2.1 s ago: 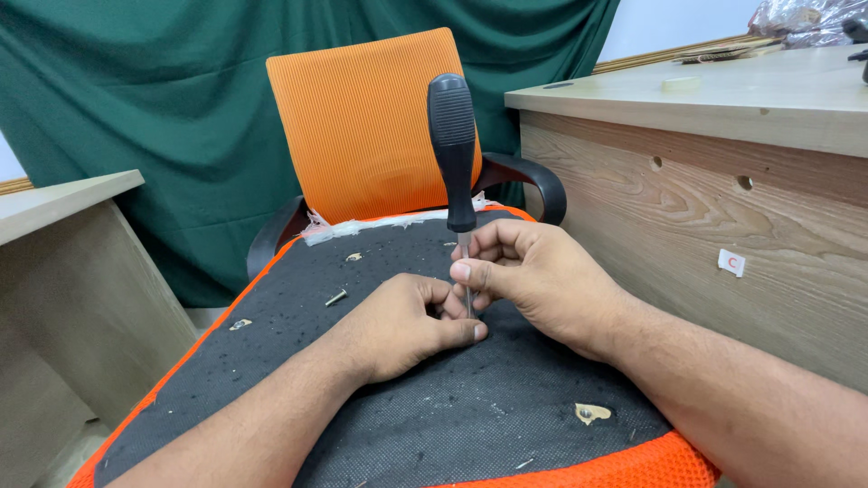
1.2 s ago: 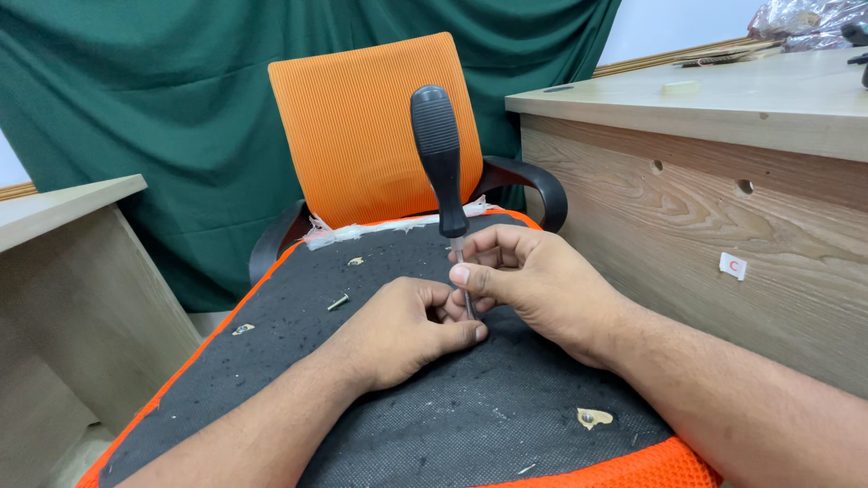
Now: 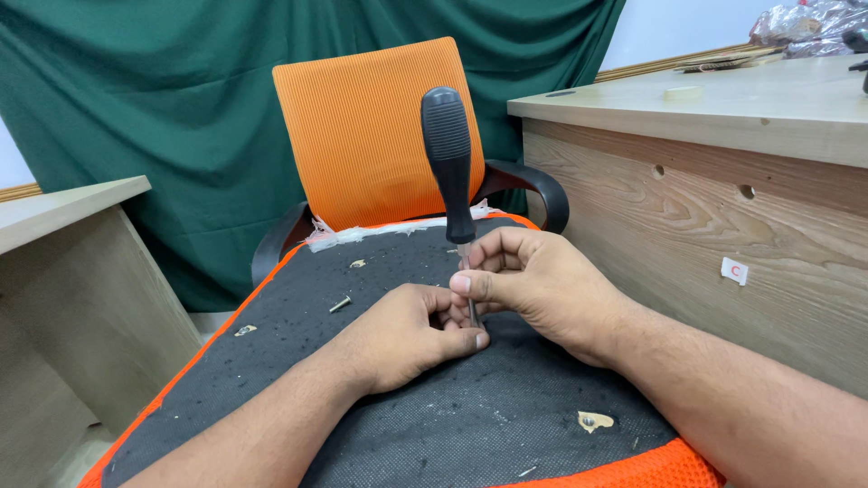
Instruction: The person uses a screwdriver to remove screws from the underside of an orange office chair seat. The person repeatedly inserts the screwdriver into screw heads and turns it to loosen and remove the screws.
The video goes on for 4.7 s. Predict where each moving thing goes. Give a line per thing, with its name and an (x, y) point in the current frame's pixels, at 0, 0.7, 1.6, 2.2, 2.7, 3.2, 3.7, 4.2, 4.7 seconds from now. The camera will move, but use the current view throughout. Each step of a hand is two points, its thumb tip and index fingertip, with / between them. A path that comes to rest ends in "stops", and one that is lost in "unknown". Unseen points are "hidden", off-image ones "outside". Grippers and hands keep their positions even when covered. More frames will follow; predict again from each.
black-handled screwdriver: (456, 202) (459, 204) (473, 204) (463, 205) (460, 209) (460, 206) (454, 209) stops
left hand: (484, 340)/(457, 349) (487, 341)/(461, 355) (439, 334)/(441, 302) (444, 334)/(440, 299) stops
right hand: (463, 279)/(463, 270) (463, 279)/(455, 276) (465, 282)/(459, 270) (461, 277)/(447, 274) (462, 276)/(444, 276) (466, 272)/(446, 272) (464, 275)/(446, 281) (457, 284)/(449, 285) (467, 278)/(452, 273)

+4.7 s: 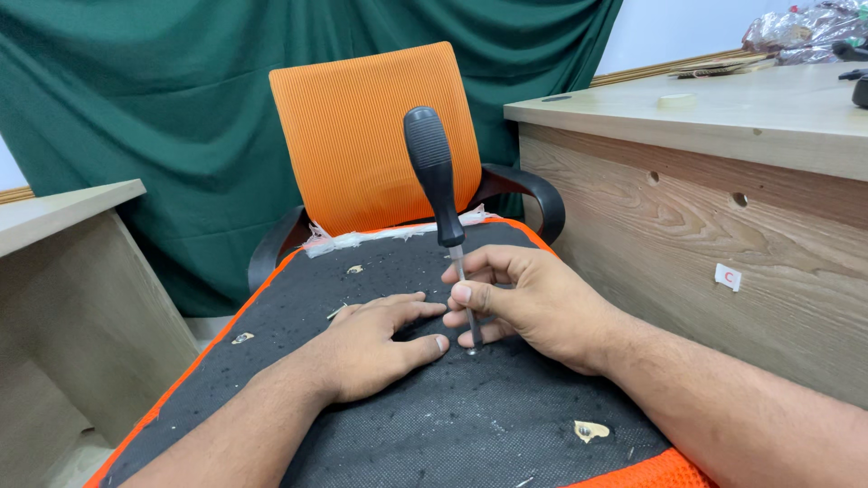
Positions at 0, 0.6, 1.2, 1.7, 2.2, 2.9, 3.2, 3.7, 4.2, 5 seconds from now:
black-handled screwdriver: (446, 217) (454, 216) (449, 215) (464, 213) (465, 213) (446, 216) (423, 226) (438, 223) (445, 215) (434, 212)
left hand: (442, 346)/(435, 311) (442, 345)/(437, 310) (448, 346)/(435, 312) (443, 347)/(437, 308) (443, 346)/(436, 311) (443, 347)/(437, 311) (439, 349)/(437, 314) (444, 341)/(440, 313) (439, 341)/(435, 308) (476, 344)/(467, 338)
right hand: (460, 285)/(446, 281) (455, 290)/(456, 288) (457, 287)/(446, 288) (463, 287)/(452, 282) (458, 299)/(455, 279) (460, 296)/(441, 282) (454, 296)/(438, 299) (455, 295)/(440, 296) stops

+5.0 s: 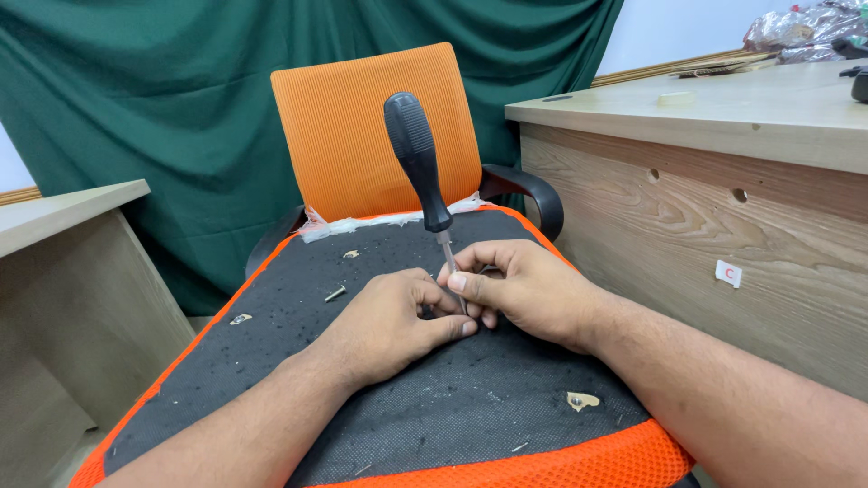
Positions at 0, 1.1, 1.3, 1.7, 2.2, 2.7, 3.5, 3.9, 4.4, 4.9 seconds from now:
black-handled screwdriver: (431, 203) (448, 200) (450, 201) (418, 214) (429, 208) (462, 199) (454, 202) (454, 202) (455, 202) (447, 203)
left hand: (471, 330)/(463, 325) (466, 329)/(444, 341) (470, 333)/(447, 341) (468, 327)/(455, 331) (467, 330)/(450, 334) (470, 330)/(457, 330) (468, 334)/(447, 339) stops
right hand: (452, 279)/(443, 287) (449, 281)/(444, 273) (453, 281)/(454, 276) (444, 283)/(432, 282) (446, 280)/(437, 274) (459, 261)/(448, 267) (456, 279)/(448, 266) stops

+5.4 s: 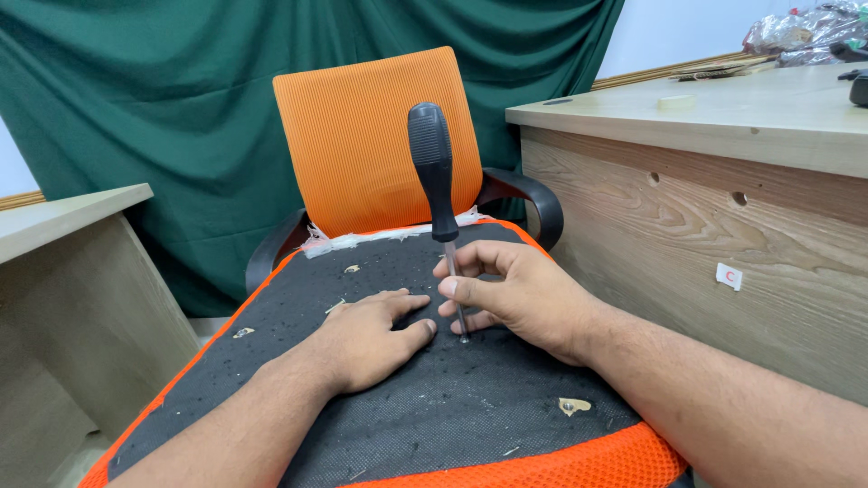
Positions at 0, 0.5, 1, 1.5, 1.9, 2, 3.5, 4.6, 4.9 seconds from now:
black-handled screwdriver: (441, 213) (439, 214) (438, 212) (431, 217) (348, 254) (332, 253) (463, 258) (466, 210) (469, 209)
left hand: (430, 330)/(419, 302) (430, 330)/(421, 303) (430, 331)/(422, 299) (433, 325)/(428, 289) (405, 265)/(419, 287) (371, 257)/(384, 273) (434, 298)/(421, 312) (461, 336)/(446, 345) (460, 340)/(444, 350)
right hand: (448, 284)/(442, 274) (451, 280)/(438, 275) (451, 281)/(436, 280) (452, 280)/(436, 280) (437, 331)/(422, 316) (441, 342)/(444, 325) (432, 304)/(439, 319) (462, 262)/(449, 264) (466, 259)/(446, 262)

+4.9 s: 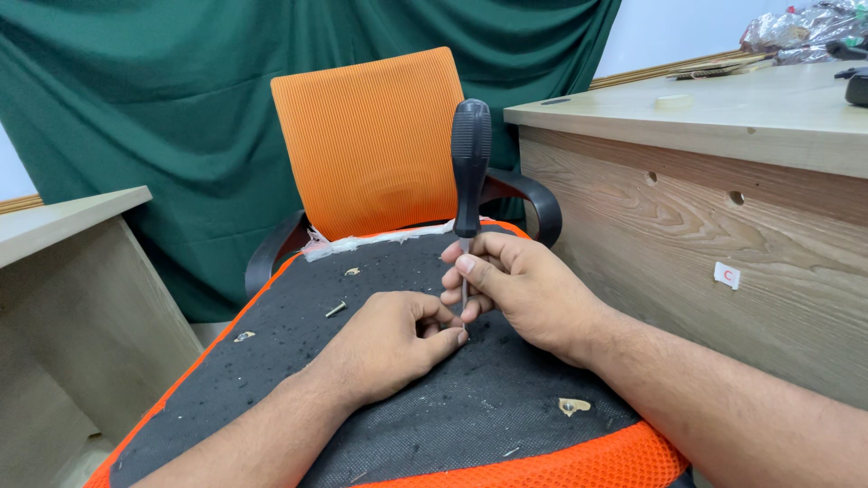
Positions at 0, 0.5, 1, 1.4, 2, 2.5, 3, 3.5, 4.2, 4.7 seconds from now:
black-handled screwdriver: (468, 210) (467, 209) (459, 213) (462, 209) (457, 210) (437, 214) (434, 212) (437, 213) (459, 211) (449, 212)
left hand: (461, 340)/(445, 350) (461, 340)/(451, 350) (461, 341)/(445, 351) (469, 340)/(456, 342) (468, 340)/(450, 348) (471, 340)/(448, 351) (469, 338)/(464, 338) (469, 337)/(450, 346) stops
right hand: (466, 259)/(446, 263) (452, 275)/(452, 267) (443, 289)/(436, 272) (452, 284)/(447, 278) (454, 285)/(449, 276) (449, 285)/(441, 278) (446, 278)/(445, 298) (449, 282)/(439, 280) (457, 266)/(447, 274) (455, 271)/(449, 280)

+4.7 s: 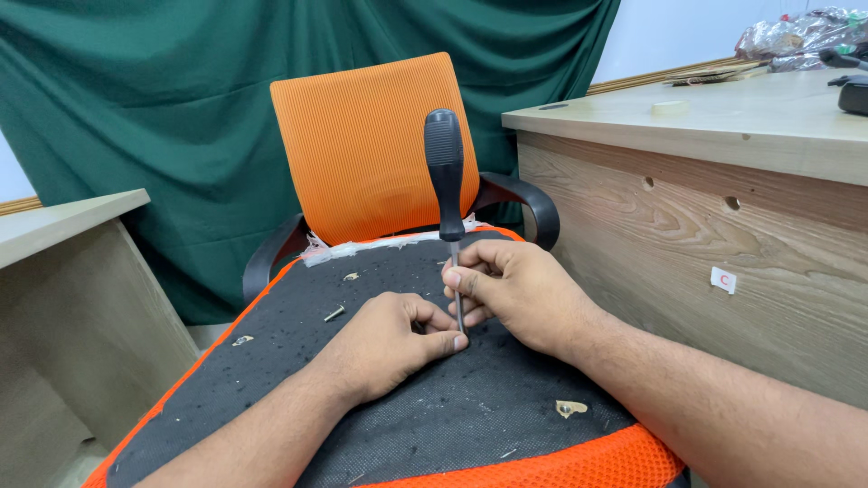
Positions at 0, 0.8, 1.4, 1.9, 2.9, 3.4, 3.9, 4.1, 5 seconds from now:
black-handled screwdriver: (449, 216) (445, 214) (450, 214) (461, 211) (450, 214) (431, 217) (458, 214) (463, 213) (434, 218)
right hand: (454, 273)/(448, 283) (451, 242)/(447, 262) (460, 216)/(439, 238) (459, 225)/(452, 229) (447, 284)/(455, 271) (446, 287)/(441, 278) (458, 274)/(446, 279) (454, 270)/(449, 279) (445, 278)/(440, 280)

